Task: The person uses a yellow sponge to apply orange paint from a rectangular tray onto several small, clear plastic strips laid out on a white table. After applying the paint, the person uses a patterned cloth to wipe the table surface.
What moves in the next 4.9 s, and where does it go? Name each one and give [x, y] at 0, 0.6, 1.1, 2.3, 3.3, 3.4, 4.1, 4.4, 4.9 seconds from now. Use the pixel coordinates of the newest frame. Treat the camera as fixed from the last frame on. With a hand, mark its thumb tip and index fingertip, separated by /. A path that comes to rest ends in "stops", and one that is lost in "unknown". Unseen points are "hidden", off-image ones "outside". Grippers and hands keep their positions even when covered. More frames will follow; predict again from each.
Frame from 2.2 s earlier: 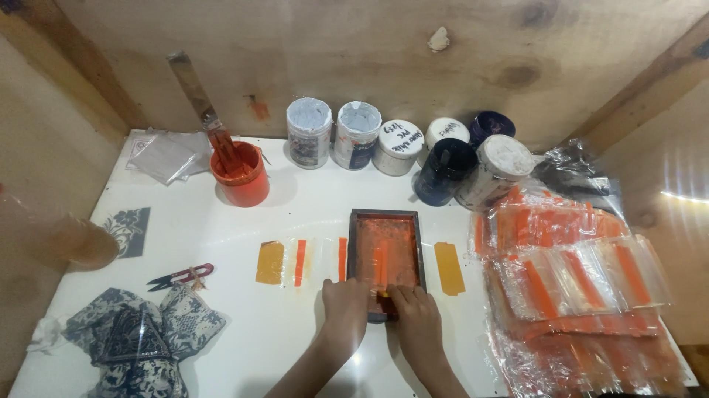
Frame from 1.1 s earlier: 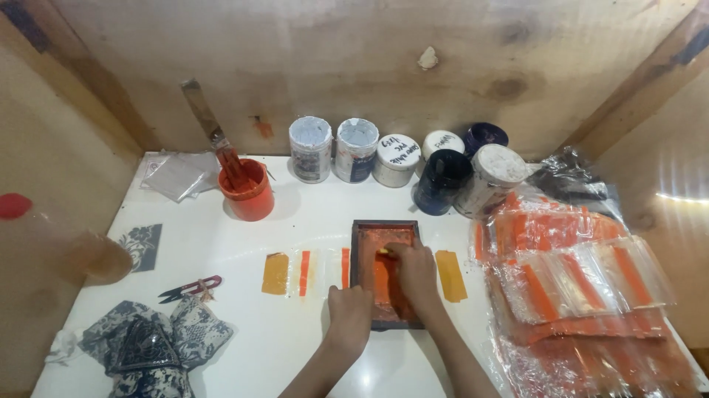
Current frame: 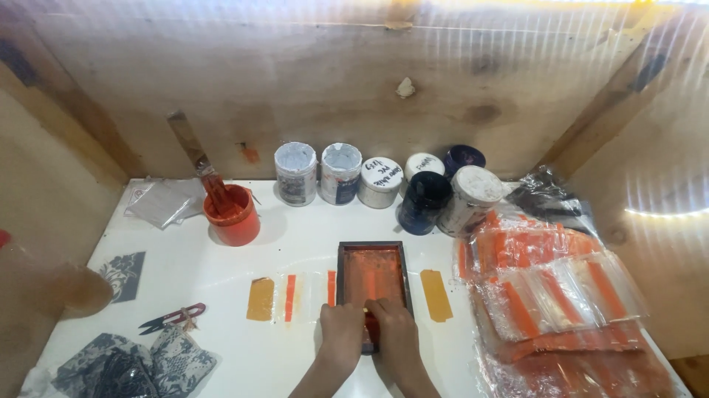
yellow squeegee sponge: [369, 310] [371, 269] [377, 306] [375, 275] [380, 264] [376, 280] [365, 332] [368, 341] [376, 336]
left hand: [352, 327]/[353, 334] [336, 335]/[343, 339] [342, 338]/[348, 339] [348, 329]/[353, 336] [341, 336]/[352, 337] [340, 333]/[352, 336] [339, 348]/[337, 350] [322, 309]/[326, 303] [294, 307]/[316, 290]
right hand: [369, 329]/[364, 307] [375, 272]/[367, 264] [380, 318]/[375, 313] [381, 279]/[378, 268] [391, 273]/[384, 266] [373, 285]/[374, 276] [385, 350]/[367, 330] [379, 355]/[371, 339] [343, 355]/[349, 334]

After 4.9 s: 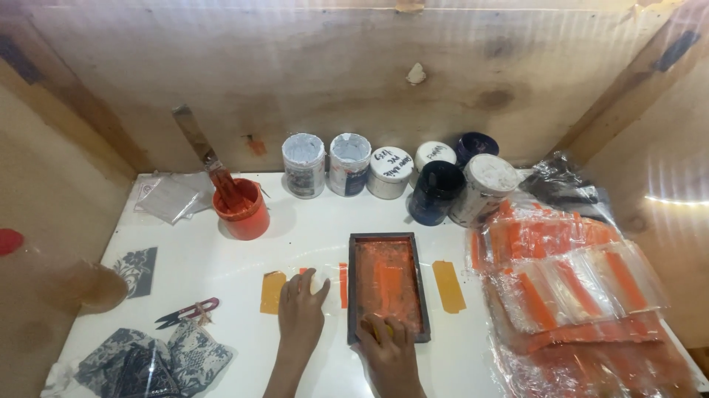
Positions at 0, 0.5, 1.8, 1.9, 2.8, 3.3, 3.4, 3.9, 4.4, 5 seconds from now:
yellow squeegee sponge: [387, 328] [377, 327] [400, 329] [400, 329] [435, 331] [440, 341] [438, 343] stops
dark rectangular printing frame with orange paint: [388, 286] [389, 286] [391, 286] [391, 285] [422, 288] [433, 295] stops
right hand: [354, 347]/[359, 327] [358, 344]/[364, 327] [374, 345]/[378, 332] [376, 345]/[380, 332] [419, 344]/[419, 326] [416, 349]/[414, 331] [413, 352]/[413, 336] [404, 355]/[410, 337] stops

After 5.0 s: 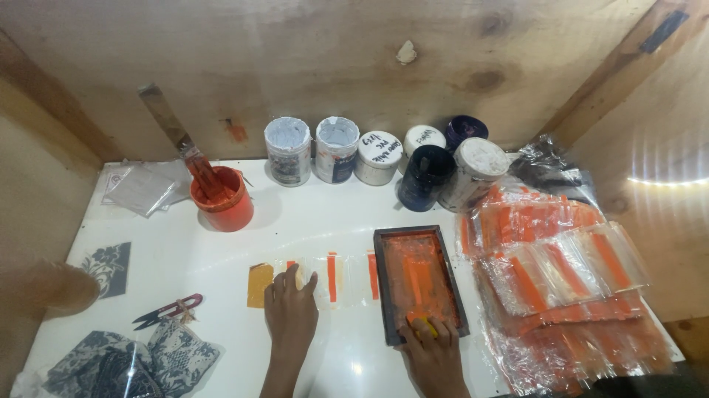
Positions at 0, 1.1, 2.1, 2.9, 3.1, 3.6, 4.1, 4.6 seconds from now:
left hand: [299, 293]/[313, 276] [298, 293]/[312, 275] [300, 292]/[311, 273] [406, 350]/[370, 280] [405, 359]/[367, 281] [403, 355]/[366, 286] [403, 357]/[372, 288] [405, 354]/[388, 287]
right hand: [400, 343]/[402, 326] [400, 344]/[402, 329] [392, 358]/[405, 321] [425, 350]/[440, 316] [428, 345]/[457, 302] [431, 348]/[447, 315] [429, 349]/[449, 315] [427, 336]/[412, 326]

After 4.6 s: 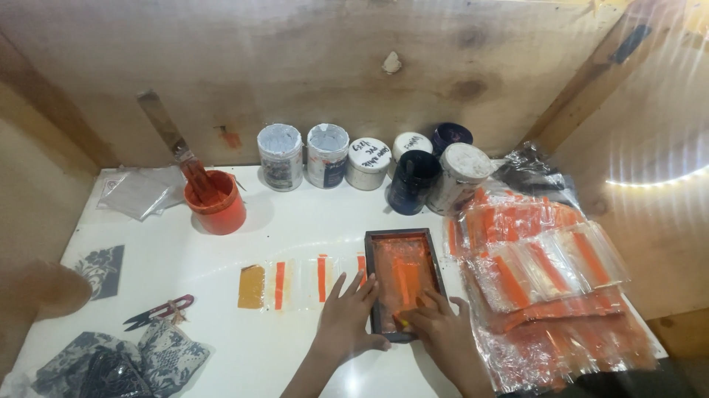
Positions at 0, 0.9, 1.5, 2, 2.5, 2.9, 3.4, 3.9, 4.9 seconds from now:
yellow squeegee sponge: [407, 323] [402, 317] [399, 298] [410, 259] [405, 302] [398, 265] [406, 305] [396, 253] [401, 309]
left hand: [395, 347]/[379, 284] [388, 351]/[380, 284] [388, 349]/[375, 290] [388, 349]/[376, 292] [385, 350]/[373, 297] [386, 350]/[371, 304] [388, 351]/[375, 285] [388, 352]/[372, 300] [381, 345]/[378, 309]
right hand: [417, 331]/[402, 321] [415, 330]/[403, 314] [405, 308]/[397, 303] [411, 263]/[411, 264] [410, 317]/[404, 304] [397, 268]/[398, 260] [404, 310]/[402, 300] [398, 255]/[393, 248] [417, 320]/[404, 305]

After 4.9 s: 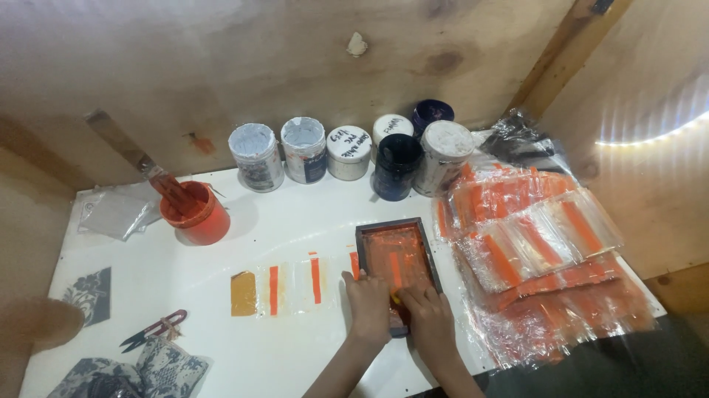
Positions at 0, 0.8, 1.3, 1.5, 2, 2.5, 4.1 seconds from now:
yellow squeegee sponge: [397, 297] [394, 247] [404, 299] [405, 314] [410, 317] [415, 312] [378, 310]
dark rectangular printing frame with orange paint: [400, 275] [399, 275] [401, 275] [402, 276] [401, 277] [402, 275] [340, 272]
left hand: [380, 335]/[373, 301] [384, 339]/[373, 296] [384, 341]/[370, 284] [389, 344]/[372, 292] [352, 297]/[345, 275] [334, 314]/[340, 280] [216, 338]/[181, 328]
right hand: [413, 306]/[399, 294] [397, 249]/[393, 241] [420, 310]/[404, 295] [432, 327]/[404, 309] [386, 344]/[386, 320] [389, 330]/[394, 318] [337, 355]/[346, 330]

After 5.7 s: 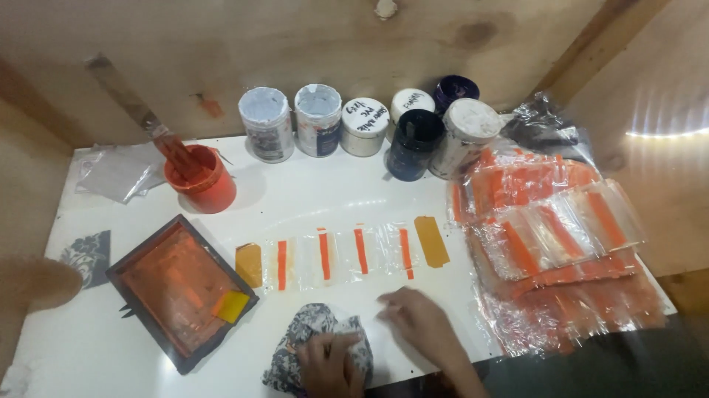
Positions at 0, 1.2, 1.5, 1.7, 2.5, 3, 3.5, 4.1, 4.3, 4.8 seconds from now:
clear plastic strip with orange stripes: [342, 254] [342, 254] [342, 254] [342, 254] [345, 256] [340, 258] [342, 225] [286, 230] [270, 217] [262, 232]
navy and white patterned cloth: [317, 349] [312, 343] [312, 343] [312, 343] [362, 346] [376, 340] [393, 323] [387, 317] [372, 299] [361, 298]
left hand: [334, 348]/[356, 329] [412, 305]/[400, 270] [412, 305]/[399, 268] [382, 288]/[385, 262] [392, 282]/[385, 272] [379, 259]/[376, 259] [331, 216]/[329, 216] [267, 202]/[268, 207] [245, 200]/[247, 205] [230, 200]/[234, 207]
right hand: [385, 314]/[380, 301] [419, 259]/[425, 270] [429, 259]/[427, 265] [408, 292]/[403, 287] [386, 341]/[392, 332] [392, 346]/[379, 320] [386, 288]/[408, 255] [381, 265]/[378, 244] [346, 238]/[349, 219] [330, 241]/[328, 219]

